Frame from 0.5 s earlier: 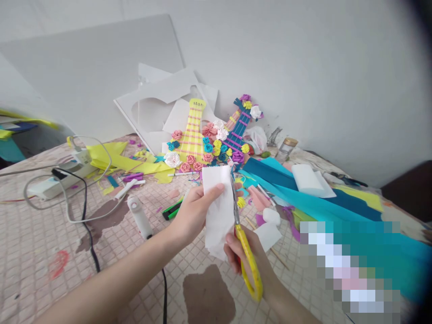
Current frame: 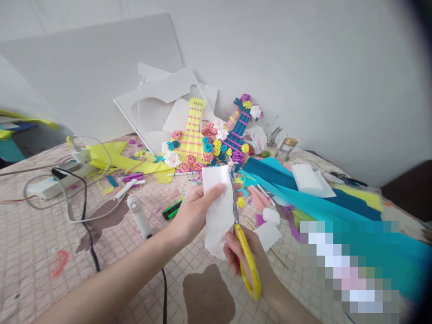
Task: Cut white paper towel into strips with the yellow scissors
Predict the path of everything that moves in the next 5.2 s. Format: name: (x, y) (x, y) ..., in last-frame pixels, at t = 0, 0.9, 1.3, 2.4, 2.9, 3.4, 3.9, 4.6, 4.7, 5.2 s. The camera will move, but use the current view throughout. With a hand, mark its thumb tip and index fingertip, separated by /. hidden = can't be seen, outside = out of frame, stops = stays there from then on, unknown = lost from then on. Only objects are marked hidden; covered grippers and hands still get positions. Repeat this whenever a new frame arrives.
scissors with yellow and red handles: (239, 232) (239, 232) (238, 232) (238, 232) (238, 233) (239, 233) (238, 231) (235, 225) (241, 221) (269, 202)
folded white paper towel: (219, 207) (218, 209) (217, 210) (217, 211) (218, 211) (218, 213) (217, 213) (203, 198) (201, 193) (208, 173)
left hand: (227, 185)/(234, 193) (225, 186)/(231, 191) (219, 177)/(233, 179) (220, 181)/(230, 182) (220, 184)/(230, 190) (223, 185)/(229, 196) (221, 183)/(227, 194) (205, 173)/(214, 170) (200, 168)/(209, 165) (213, 154)/(216, 156)
right hand: (222, 233)/(231, 249) (222, 233)/(234, 248) (221, 234)/(231, 248) (221, 233)/(231, 248) (221, 235)/(231, 247) (224, 232)/(231, 246) (223, 229)/(228, 247) (235, 221)/(228, 249) (240, 217)/(231, 241) (264, 196)/(256, 216)

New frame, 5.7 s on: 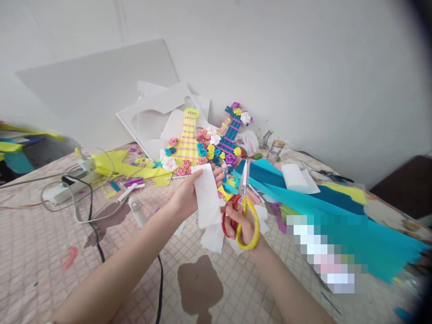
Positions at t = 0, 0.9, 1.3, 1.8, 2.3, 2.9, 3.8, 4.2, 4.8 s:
scissors with yellow and red handles: (242, 202) (236, 211) (235, 212) (238, 211) (228, 216) (250, 203) (227, 216) (217, 228) (215, 229)
folded white paper towel: (207, 195) (205, 200) (204, 201) (203, 198) (192, 215) (217, 202) (195, 176) (189, 171) (188, 172)
left hand: (206, 170)/(216, 166) (203, 173)/(215, 168) (199, 170)/(213, 166) (199, 169)/(209, 166) (203, 179)/(204, 169) (217, 188)/(230, 191) (194, 164)/(205, 157) (185, 158)/(198, 153) (185, 159)/(199, 154)
right hand: (227, 206)/(231, 213) (213, 223)/(224, 219) (212, 225)/(222, 221) (220, 215)/(224, 222) (209, 227)/(217, 227) (227, 207)/(237, 210) (211, 224)/(212, 224) (202, 242)/(204, 239) (201, 241)/(203, 240)

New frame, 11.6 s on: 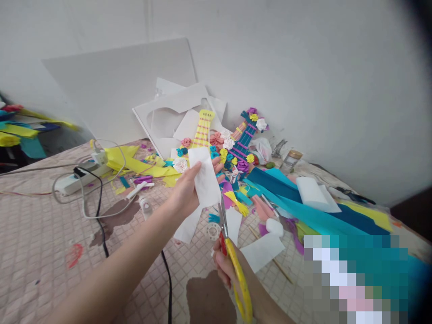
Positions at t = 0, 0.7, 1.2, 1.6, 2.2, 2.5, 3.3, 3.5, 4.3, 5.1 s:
folded white paper towel: (205, 177) (208, 179) (209, 181) (208, 181) (207, 179) (206, 178) (206, 178) (206, 178) (210, 182) (211, 183)
left hand: (205, 163)/(214, 157) (208, 165)/(217, 160) (208, 166)/(218, 162) (208, 166)/(219, 163) (208, 165)/(218, 160) (207, 165)/(217, 161) (207, 165)/(216, 159) (207, 165)/(216, 160) (210, 167)/(221, 163) (211, 168)/(223, 163)

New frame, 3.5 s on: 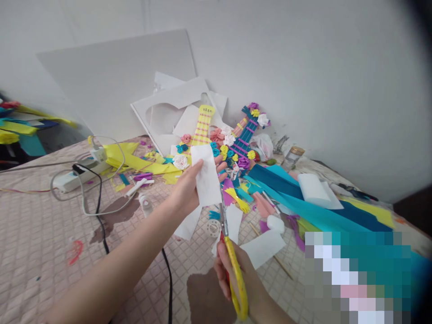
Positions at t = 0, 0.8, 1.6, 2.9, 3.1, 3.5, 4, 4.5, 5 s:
scissors with yellow and red handles: (227, 242) (229, 241) (230, 240) (239, 220) (234, 226) (231, 232) stops
left hand: (207, 161)/(216, 156) (210, 163)/(221, 159) (211, 164)/(223, 160) (207, 169)/(215, 163) (208, 169)/(218, 164) stops
right hand: (216, 243)/(218, 265) (221, 240)/(221, 264) (219, 244)/(222, 266) (240, 214)/(227, 234) (231, 224)/(224, 237) (226, 232)/(222, 246) (225, 233)/(221, 248) stops

